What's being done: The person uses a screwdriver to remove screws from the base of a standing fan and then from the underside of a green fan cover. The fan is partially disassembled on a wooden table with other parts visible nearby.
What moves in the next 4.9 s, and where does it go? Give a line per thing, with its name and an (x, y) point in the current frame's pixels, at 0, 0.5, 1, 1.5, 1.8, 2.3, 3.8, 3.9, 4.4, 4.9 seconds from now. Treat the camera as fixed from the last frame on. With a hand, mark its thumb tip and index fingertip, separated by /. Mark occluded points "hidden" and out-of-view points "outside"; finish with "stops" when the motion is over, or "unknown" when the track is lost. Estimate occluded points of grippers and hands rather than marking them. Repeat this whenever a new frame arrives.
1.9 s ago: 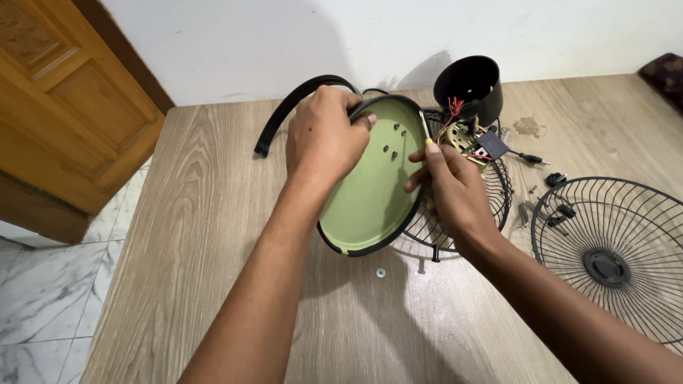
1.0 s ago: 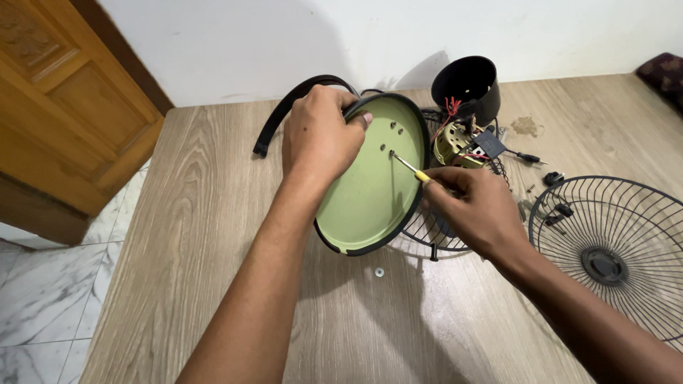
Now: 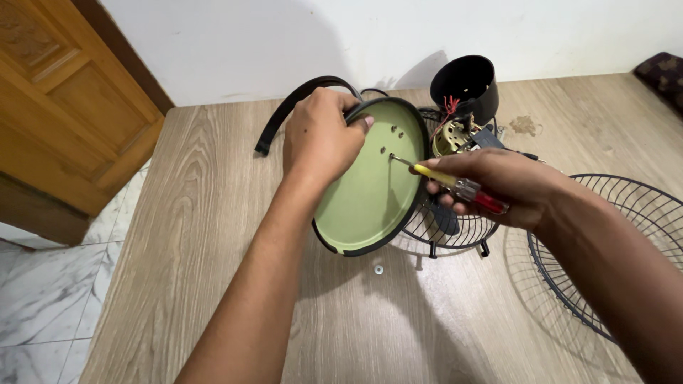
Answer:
yellow and red screwdriver: (450, 182) (441, 187) (437, 183) (445, 178) (437, 188) (432, 183) (438, 163) (438, 162) (439, 176) (439, 176)
right hand: (433, 161)/(424, 180) (427, 174)/(415, 172) (419, 187)/(408, 172) (437, 167)/(419, 167) (435, 181)/(411, 173) (412, 188)/(397, 167) (418, 174)/(409, 146) (424, 170)/(414, 146) (435, 171)/(424, 162) (431, 161)/(418, 166)

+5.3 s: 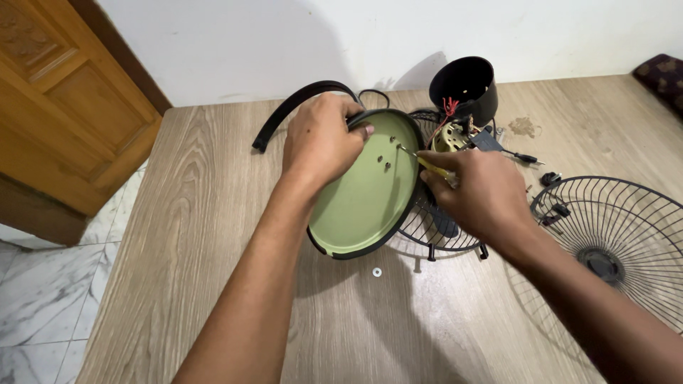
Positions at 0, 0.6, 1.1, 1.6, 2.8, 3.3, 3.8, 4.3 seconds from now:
yellow and red screwdriver: (439, 171) (452, 172) (432, 165) (450, 174) (430, 157) (444, 164) (437, 165) (433, 160)
right hand: (434, 177)/(427, 161) (446, 156)/(435, 162) (436, 169)/(423, 158) (446, 159)/(440, 168) (437, 157)/(433, 153) (445, 148)/(431, 153) (445, 164)/(430, 158) (440, 153)/(424, 147)

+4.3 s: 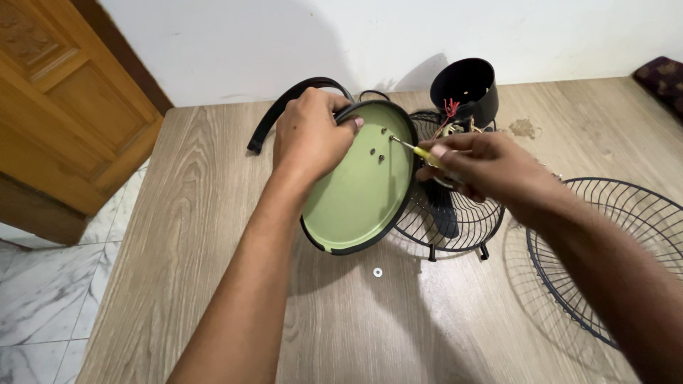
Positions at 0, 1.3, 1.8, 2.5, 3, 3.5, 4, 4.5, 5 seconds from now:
yellow and red screwdriver: (433, 160) (443, 171) (427, 160) (442, 173) (434, 162) (442, 169) (428, 159) (443, 170) (436, 168)
right hand: (441, 153)/(424, 147) (449, 160)/(431, 168) (428, 167)/(421, 153) (438, 160)/(420, 169) (427, 170)/(413, 148) (438, 159)/(429, 166) (435, 161)/(423, 152) (445, 145)/(424, 157) (436, 159)/(424, 158)

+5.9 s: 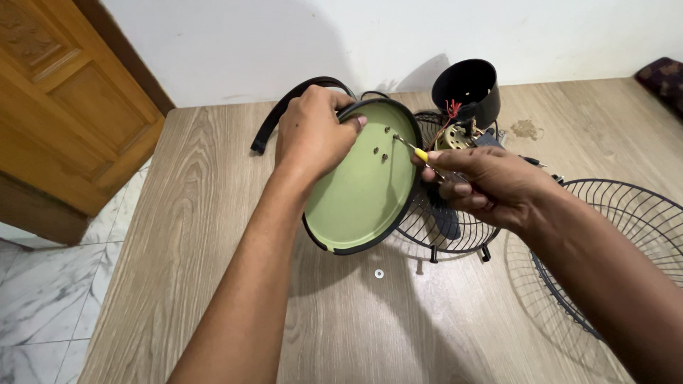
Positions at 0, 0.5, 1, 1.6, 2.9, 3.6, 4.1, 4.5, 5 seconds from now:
yellow and red screwdriver: (435, 166) (432, 162) (444, 170) (434, 156) (448, 165) (420, 152) (432, 163) (431, 158) (442, 170)
right hand: (438, 155)/(431, 163) (425, 167)/(421, 147) (436, 150)/(414, 162) (435, 164)/(433, 146) (452, 147)/(434, 154) (425, 158)/(418, 153) (432, 162)/(422, 165) (433, 151)/(431, 170) (432, 158)/(420, 164)

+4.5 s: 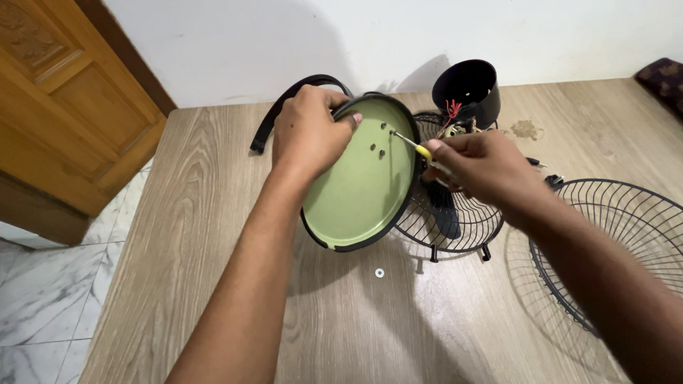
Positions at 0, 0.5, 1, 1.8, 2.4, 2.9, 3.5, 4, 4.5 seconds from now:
yellow and red screwdriver: (431, 158) (443, 170) (437, 162) (445, 159) (440, 134) (434, 128) (441, 132) (443, 136) (442, 128)
right hand: (434, 151)/(431, 170) (433, 158)/(421, 164) (436, 159)/(428, 160) (438, 168)/(437, 146) (398, 134)/(396, 157) (396, 141)/(402, 132) (399, 137)/(404, 155) (410, 125)/(406, 155) (405, 137)/(403, 151)

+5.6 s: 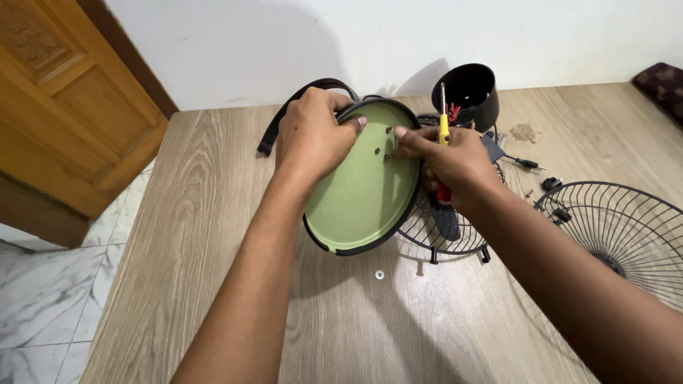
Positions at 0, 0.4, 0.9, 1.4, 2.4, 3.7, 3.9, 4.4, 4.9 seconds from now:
green round fan base with black rim and curved bracket: (362, 180) (364, 180) (362, 180) (359, 185) (354, 207) (351, 182) (351, 172) stops
yellow and red screwdriver: (444, 137) (442, 136) (461, 137) (481, 163) (482, 266) (485, 211) (458, 187) (421, 140) (420, 138)
left hand: (363, 121)/(358, 116) (364, 119)/(359, 112) (363, 120)/(358, 113) (361, 128)/(355, 121) (360, 165)/(358, 161) (346, 132)/(344, 123) (343, 116)/(339, 110) (344, 110)/(337, 100) (345, 110)/(339, 99)
right hand: (401, 131)/(402, 147) (406, 139)/(404, 152) (421, 136)/(415, 141) (444, 163)/(440, 170) (455, 278)/(459, 275) (467, 207)/(467, 210) (461, 180)/(448, 166) (429, 148)/(423, 132) (430, 146)/(421, 131)

